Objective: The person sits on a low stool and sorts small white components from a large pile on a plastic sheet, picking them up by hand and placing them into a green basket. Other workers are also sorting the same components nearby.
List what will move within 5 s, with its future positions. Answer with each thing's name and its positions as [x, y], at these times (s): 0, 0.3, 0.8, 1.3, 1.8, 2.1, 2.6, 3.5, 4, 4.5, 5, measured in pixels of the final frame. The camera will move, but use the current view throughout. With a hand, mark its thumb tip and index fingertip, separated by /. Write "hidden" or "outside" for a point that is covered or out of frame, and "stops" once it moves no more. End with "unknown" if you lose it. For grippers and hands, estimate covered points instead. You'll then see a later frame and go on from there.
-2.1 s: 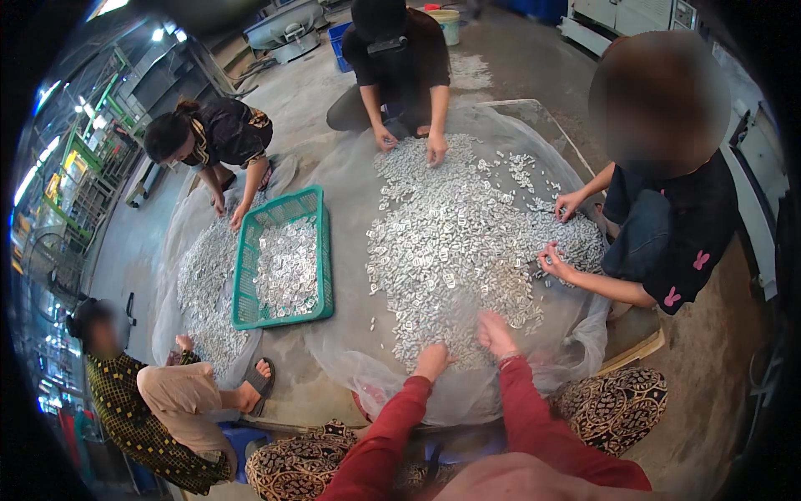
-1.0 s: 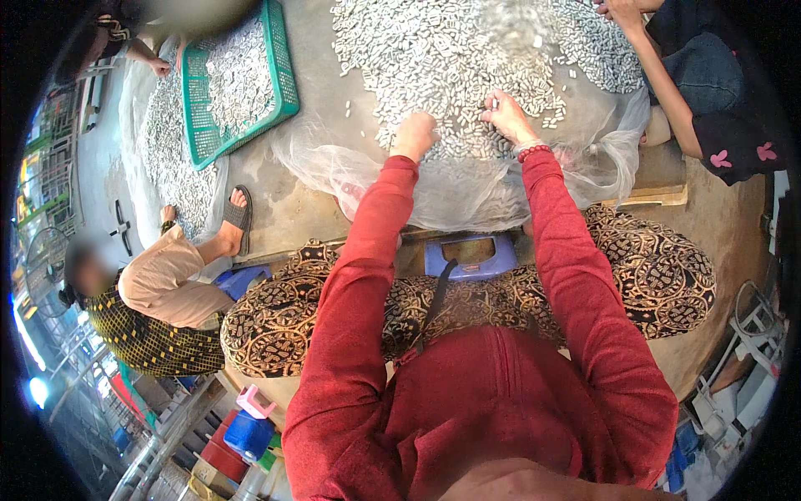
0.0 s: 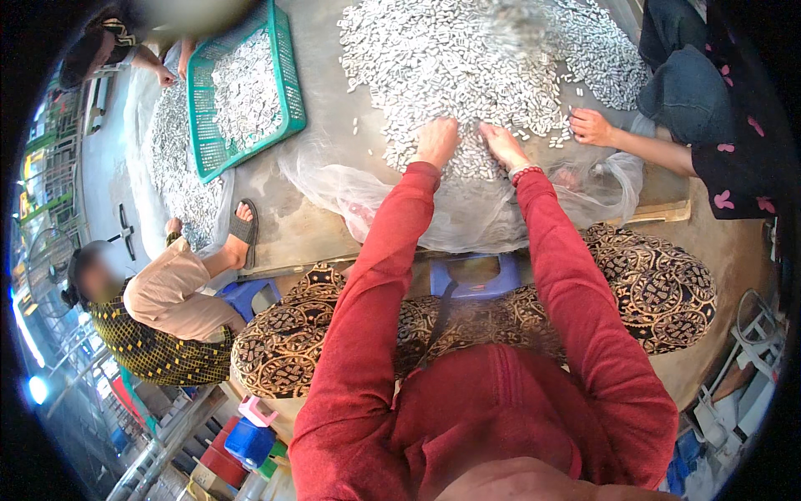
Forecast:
handful of small white components: hidden hidden hidden [404, 128] [403, 134] [402, 138] [452, 145] hidden hidden hidden hidden
handful of small white components: [501, 119] [506, 125] [520, 122] [519, 122] [517, 122] [483, 141] hidden hidden hidden hidden hidden
left hand: [460, 136]/[454, 128] [441, 119]/[442, 121] [472, 122]/[459, 122] [403, 108]/[414, 106] [426, 131]/[423, 126] [408, 118]/[415, 121] [427, 123]/[447, 115] [396, 125]/[385, 106] [446, 138]/[427, 111] [461, 135]/[450, 107] [461, 125]/[455, 106]
right hand: [480, 122]/[479, 127] [497, 114]/[497, 127] [523, 108]/[505, 109] [475, 139]/[486, 139] [519, 116]/[516, 111] [478, 145]/[477, 135] [461, 113]/[459, 103] [515, 130]/[523, 116] [488, 136]/[497, 115] [470, 135]/[465, 110] [458, 121]/[453, 109]

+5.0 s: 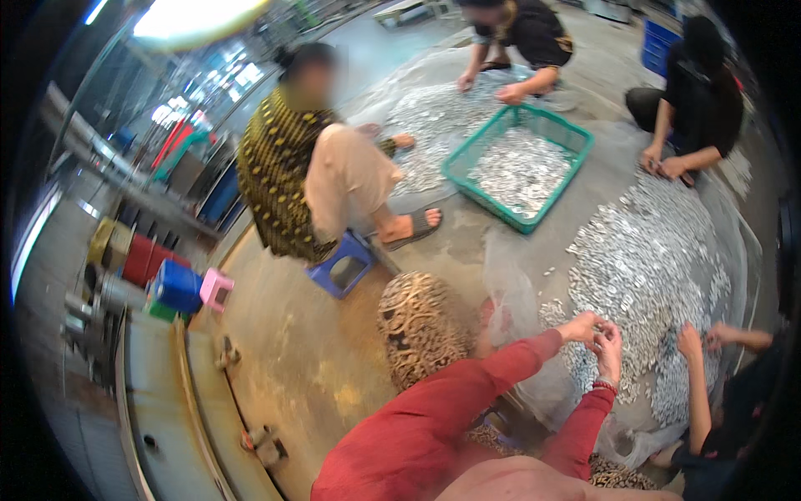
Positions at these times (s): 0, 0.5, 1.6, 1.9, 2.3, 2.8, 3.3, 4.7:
handful of small white components: hidden hidden hidden [621, 347] [630, 359] [630, 368] [630, 378] hidden
left hand: [596, 336]/[604, 324] [589, 309]/[595, 300] [582, 301]/[575, 301] [585, 311]/[581, 301] [587, 301]/[588, 302] [590, 323]/[582, 318] [594, 327]/[592, 317] [582, 310]/[581, 305]
right hand: [600, 333]/[604, 324] [608, 306]/[603, 296] [591, 343]/[594, 341] [626, 342]/[620, 338] [642, 352]/[635, 349] [586, 343]/[588, 342] [637, 373]/[632, 374] [617, 350]/[627, 358]

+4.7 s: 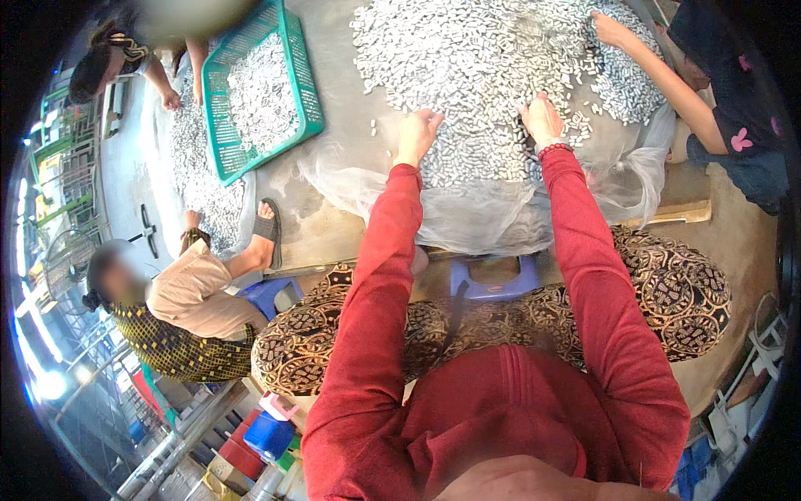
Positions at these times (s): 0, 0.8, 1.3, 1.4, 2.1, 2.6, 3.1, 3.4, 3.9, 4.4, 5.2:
handful of small white components: hidden [405, 116] [409, 123] [410, 125] [415, 135] [419, 142] hidden hidden hidden [470, 128] [483, 146]
handful of small white components: hidden hidden [534, 109] [532, 115] [524, 125] [538, 138] [551, 151] [569, 140] [522, 139] [528, 139] [565, 121]
left hand: [438, 118]/[434, 115] [416, 112]/[414, 114] [411, 105]/[416, 109] [429, 111]/[429, 115] [444, 127]/[436, 118] [424, 121]/[423, 127] [506, 117]/[507, 107] [502, 120]/[492, 114] [509, 117]/[509, 109] [485, 116]/[480, 127] [492, 143]/[493, 128]
right hand: [519, 106]/[539, 101] [491, 120]/[498, 122] [542, 98]/[537, 100] [535, 96]/[527, 95] [525, 116]/[526, 114] [510, 132]/[520, 128] [552, 136]/[543, 138] [570, 117]/[567, 132] [509, 140]/[518, 136] [525, 145]/[528, 135] [567, 107]/[567, 103]

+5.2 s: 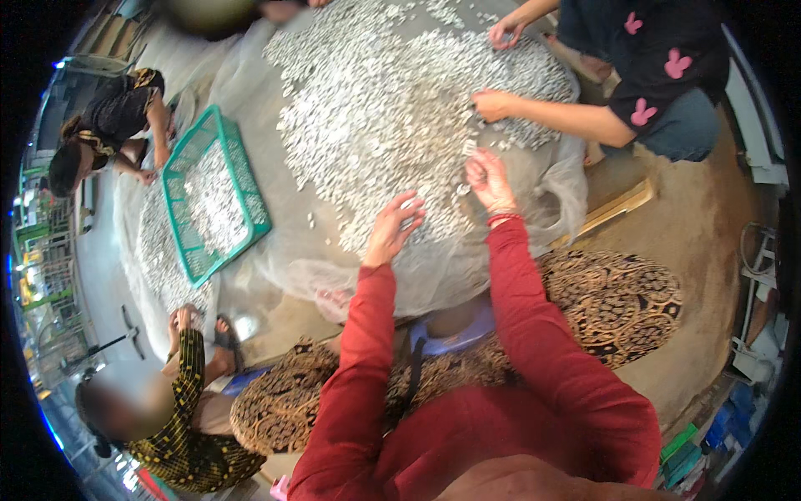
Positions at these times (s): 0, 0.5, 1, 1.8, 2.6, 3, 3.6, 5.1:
handful of small white components: [407, 215] [397, 229] [397, 229] [405, 221] [198, 190] hidden hidden hidden
handful of small white components: [477, 168] [502, 130] [502, 136] [449, 158] hidden hidden hidden hidden
left hand: [413, 210]/[414, 195] [401, 219]/[401, 209] [401, 213]/[402, 205] [390, 198]/[407, 202] [191, 203]/[196, 184] [334, 194]/[334, 188] [416, 191]/[420, 191] [382, 180]/[384, 184]
right hand: [475, 154]/[475, 150] [499, 115]/[500, 113] [505, 118]/[503, 117] [493, 140]/[438, 129] [488, 130]/[487, 120] [475, 185]/[477, 176] [459, 170]/[466, 154] [463, 156]/[460, 152]

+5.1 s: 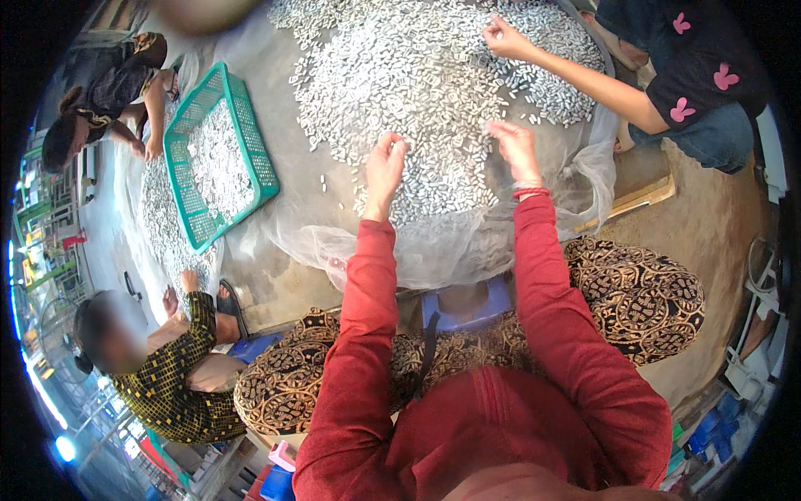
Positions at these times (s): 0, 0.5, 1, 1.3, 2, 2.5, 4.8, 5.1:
handful of small white components: [403, 147] [421, 171] [417, 181] [415, 187] [404, 183] [395, 179] [410, 157] [410, 161]
handful of small white components: hidden [515, 139] [522, 138] [524, 117] [534, 132] hidden [520, 147] [507, 139]
left hand: [404, 144]/[406, 148] [426, 156]/[428, 157] [449, 167]/[445, 166] [404, 173]/[412, 169] [450, 181]/[447, 167] [399, 172]/[406, 164] [419, 144]/[422, 137] [444, 157]/[436, 153]
right hand: [491, 126]/[488, 122] [510, 125]/[507, 123] [521, 117]/[517, 114] [534, 97]/[530, 99] [532, 114]/[529, 112] [458, 157]/[463, 152] [512, 133]/[515, 136] [500, 130]/[499, 125]

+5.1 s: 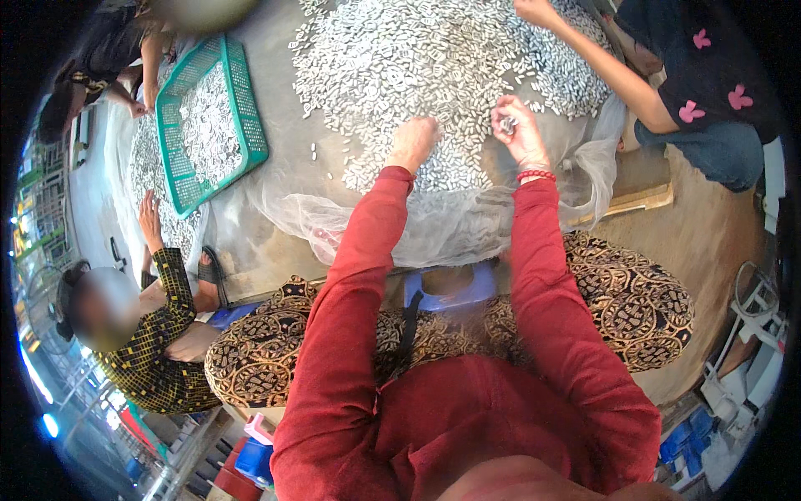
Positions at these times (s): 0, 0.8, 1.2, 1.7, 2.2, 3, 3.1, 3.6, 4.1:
handful of small white components: [405, 135] [404, 150] [369, 144] hidden hidden hidden hidden hidden hidden
handful of small white components: [508, 123] [464, 117] hidden hidden hidden hidden hidden hidden hidden
left hand: [441, 135]/[433, 129] [382, 124]/[417, 124] [349, 132]/[358, 121] [257, 125]/[264, 114] [446, 137]/[448, 128] [363, 137]/[361, 130] [354, 137]/[352, 127] [350, 138]/[357, 140] [400, 117]/[385, 117]
right hand: [502, 113]/[501, 108] [459, 104]/[458, 100] [371, 136]/[359, 125] [514, 113]/[524, 104] [508, 122]/[520, 110] [392, 161]/[384, 147] [416, 144]/[411, 132] [447, 133]/[451, 127] [469, 127]/[467, 119]

